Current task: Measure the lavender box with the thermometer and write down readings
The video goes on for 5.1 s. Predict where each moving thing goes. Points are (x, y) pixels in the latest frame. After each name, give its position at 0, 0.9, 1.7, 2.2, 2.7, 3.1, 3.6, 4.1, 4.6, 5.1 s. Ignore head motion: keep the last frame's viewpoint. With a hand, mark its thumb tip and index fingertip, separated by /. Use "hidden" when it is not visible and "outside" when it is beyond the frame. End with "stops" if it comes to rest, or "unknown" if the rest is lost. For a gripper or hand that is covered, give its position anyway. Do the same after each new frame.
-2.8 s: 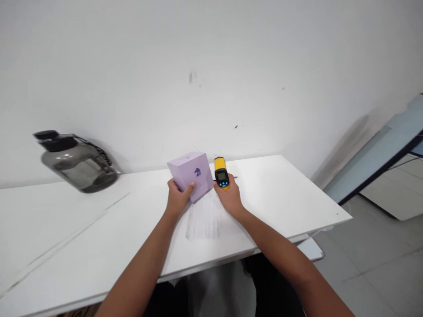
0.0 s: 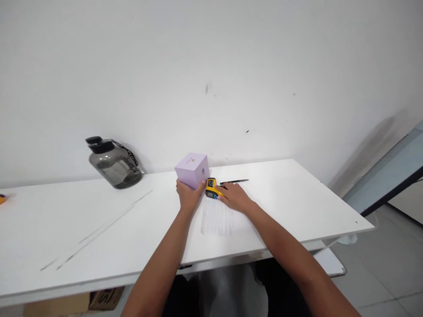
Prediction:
yellow infrared thermometer: (213, 189) (224, 195) stops
black pen: (235, 181) (253, 160) (249, 214) (249, 213) (250, 212) (249, 213) (249, 211) (250, 212) (250, 205) (240, 181)
left hand: (204, 182)/(183, 178) (212, 199)/(215, 190) stops
right hand: (219, 195)/(215, 187) (247, 169)/(244, 167) (234, 210)/(237, 224) (235, 211)/(238, 224) (236, 211)/(238, 223) (235, 211)/(237, 224) (236, 210)/(238, 224) (237, 210)/(240, 223) (238, 196)/(236, 209) (243, 180)/(242, 174)

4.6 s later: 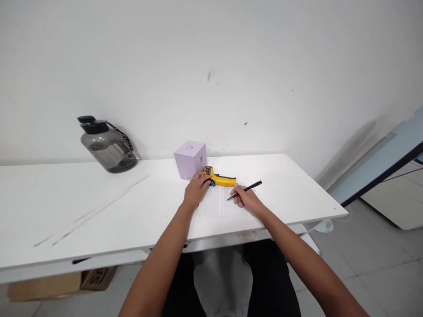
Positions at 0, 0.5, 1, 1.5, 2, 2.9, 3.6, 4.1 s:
lavender box: (190, 158) (190, 158) (190, 158) (191, 158) (193, 159) (194, 159) (196, 160) (202, 162)
yellow infrared thermometer: (218, 179) (218, 179) (218, 179) (218, 179) (218, 179) (214, 179) (221, 166) (219, 168)
black pen: (245, 190) (236, 170) (233, 166) (235, 167) (235, 170) (231, 162) stops
left hand: (209, 181)/(212, 176) (208, 182)/(211, 177) (193, 178)/(192, 174) (200, 173)/(177, 168) (197, 175)/(184, 167) (198, 174)/(185, 167) (198, 169)/(189, 170) (203, 173)/(193, 170)
right hand: (234, 182)/(231, 194) (238, 169)/(238, 163) (235, 169)/(240, 165) (239, 168)/(239, 166) (241, 172)/(239, 173) (215, 187)/(219, 177) (217, 178)/(219, 176) (215, 178)/(216, 176)

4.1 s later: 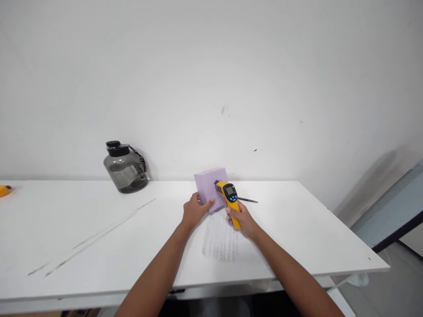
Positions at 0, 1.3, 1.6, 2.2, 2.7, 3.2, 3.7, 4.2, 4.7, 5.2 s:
yellow infrared thermometer: (230, 197) (231, 196) (228, 195) (238, 192) (236, 192) stops
right hand: (225, 208)/(226, 204) (227, 207)/(226, 204) (225, 209)/(228, 203) (230, 205)/(236, 197) stops

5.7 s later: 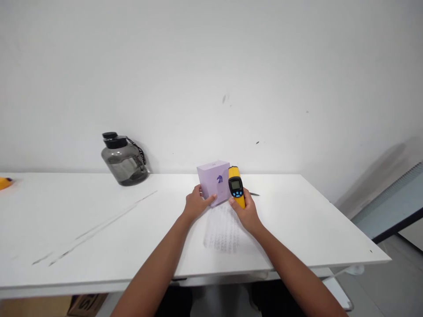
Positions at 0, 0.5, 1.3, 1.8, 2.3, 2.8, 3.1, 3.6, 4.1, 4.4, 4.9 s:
lavender box: (214, 181) (214, 181) (197, 173) stops
yellow infrared thermometer: (236, 186) (236, 185) (225, 194) (224, 197) (229, 198) stops
black pen: (254, 194) (254, 194) (254, 194) (254, 194) (248, 191) (284, 188) (257, 275) (250, 264) (246, 262) (245, 262) (247, 259)
left hand: (215, 195)/(204, 187) (214, 195)/(203, 186) (205, 188)/(187, 183) (205, 189)/(187, 182) (212, 192)/(190, 174) (219, 198)/(208, 177) (218, 198)/(205, 176) (215, 193)/(201, 175) (224, 205)/(223, 191) stops
right hand: (230, 198)/(234, 189) (231, 199)/(235, 190) (226, 203)/(229, 193) (225, 205)/(226, 196) (252, 194)/(247, 191) (267, 189)/(267, 188) (248, 235)/(240, 223) (244, 225)/(243, 231) (240, 231)/(246, 242) stops

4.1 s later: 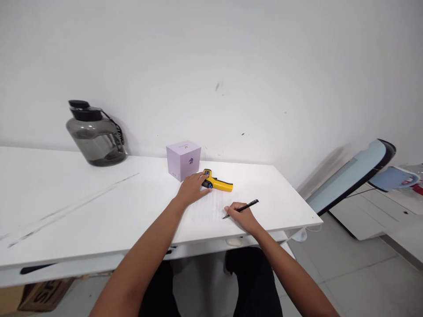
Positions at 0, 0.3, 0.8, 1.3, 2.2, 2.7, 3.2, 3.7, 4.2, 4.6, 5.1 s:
black pen: (241, 209) (241, 209) (242, 208) (240, 208) (242, 208) (243, 207) (244, 206) (242, 206) (246, 207) (238, 197) (231, 172)
left hand: (210, 188)/(209, 176) (210, 188)/(209, 176) (210, 187)/(209, 176) (210, 185)/(209, 176) (210, 185)/(209, 176) (209, 185)/(208, 175) (205, 178)/(204, 172) (190, 171)/(172, 158) (188, 176)/(164, 164) stops
right hand: (225, 207)/(229, 216) (224, 208)/(229, 217) (225, 208)/(230, 216) (225, 208)/(231, 217) (227, 207)/(233, 216) (228, 206)/(233, 216) (230, 198)/(226, 207) (229, 197)/(224, 203) (234, 197)/(224, 205) (235, 194)/(232, 189) (239, 176)/(236, 180)

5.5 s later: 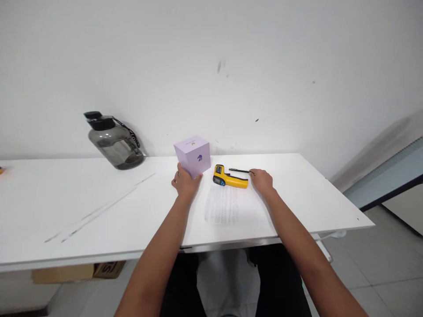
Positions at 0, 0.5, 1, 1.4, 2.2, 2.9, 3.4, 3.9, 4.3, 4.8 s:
yellow infrared thermometer: (227, 179) (227, 179) (227, 179) (227, 179) (226, 178) (226, 178) (224, 177) (224, 158) (222, 163) (220, 165)
right hand: (251, 173)/(249, 174) (253, 173)/(251, 173) (253, 172)/(252, 171) (251, 171)/(250, 172) (231, 182)/(232, 173) (230, 187)/(232, 175) (226, 186)/(227, 173) (216, 164)/(220, 167) (213, 176)/(217, 174) (212, 178)/(214, 175)

